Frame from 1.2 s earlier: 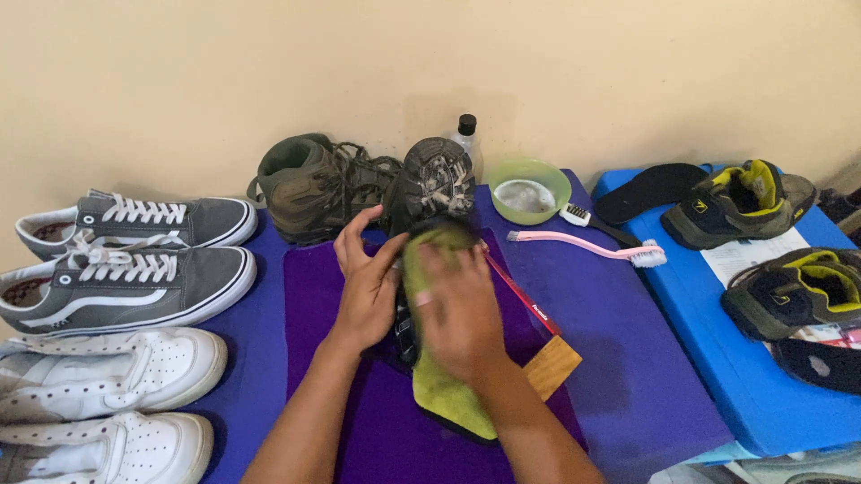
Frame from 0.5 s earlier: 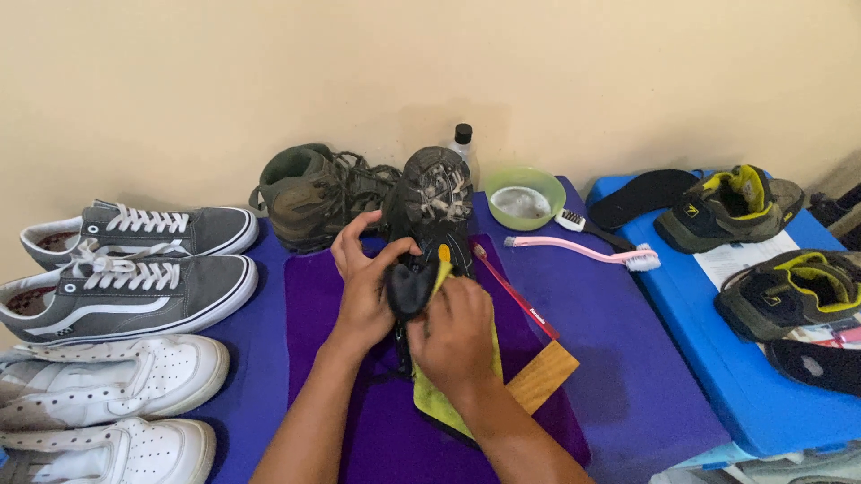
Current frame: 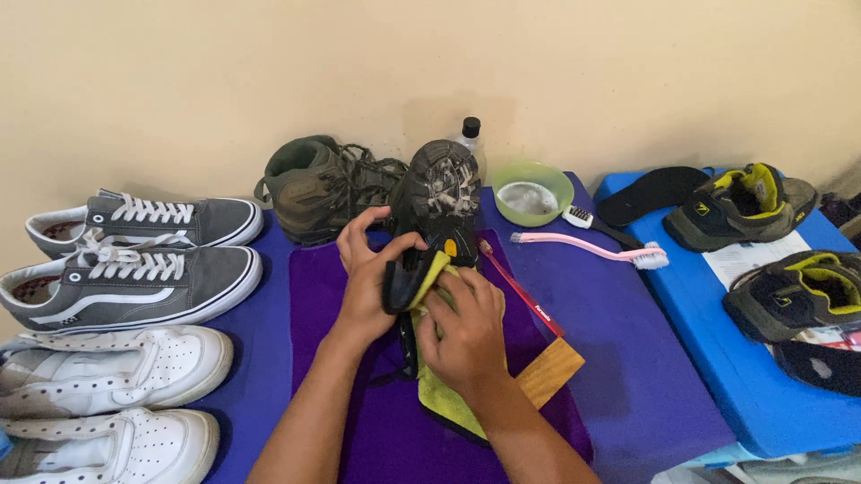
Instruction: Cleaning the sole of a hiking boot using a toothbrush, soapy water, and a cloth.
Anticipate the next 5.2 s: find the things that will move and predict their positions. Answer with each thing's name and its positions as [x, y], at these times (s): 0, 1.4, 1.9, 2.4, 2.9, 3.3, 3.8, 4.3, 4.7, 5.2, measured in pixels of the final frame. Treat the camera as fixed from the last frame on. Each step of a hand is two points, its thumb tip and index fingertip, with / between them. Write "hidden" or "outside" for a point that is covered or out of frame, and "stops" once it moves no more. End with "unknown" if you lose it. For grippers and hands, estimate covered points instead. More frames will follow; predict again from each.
dark hiking boot with yellow sole logo: [436, 237] [438, 249] [441, 247] [438, 248] [426, 247] stops
yellow-green and gray cloth: [437, 339] [472, 339] [454, 341] [445, 346] [453, 348] [467, 347] stops
wooden scrub brush: [548, 372] [548, 372] [548, 372] [548, 372] [548, 372] [554, 378] [612, 289] [584, 304] stops
left hand: [416, 265]/[425, 244] [416, 256]/[426, 246] [432, 264]/[428, 247] [428, 264]/[424, 247] [435, 297]/[405, 252] [435, 293]/[405, 252] [439, 295]/[402, 251] [433, 289]/[406, 252] [433, 292]/[406, 252] [414, 265]/[407, 251]
right hand: [432, 309]/[424, 295] [486, 307]/[491, 296] [449, 306]/[458, 310] [448, 323]/[456, 313] [463, 353]/[442, 339] [561, 379]/[532, 368] [585, 298]/[626, 272] [522, 406]/[518, 394] [524, 383]/[526, 349] [518, 301]/[522, 288]

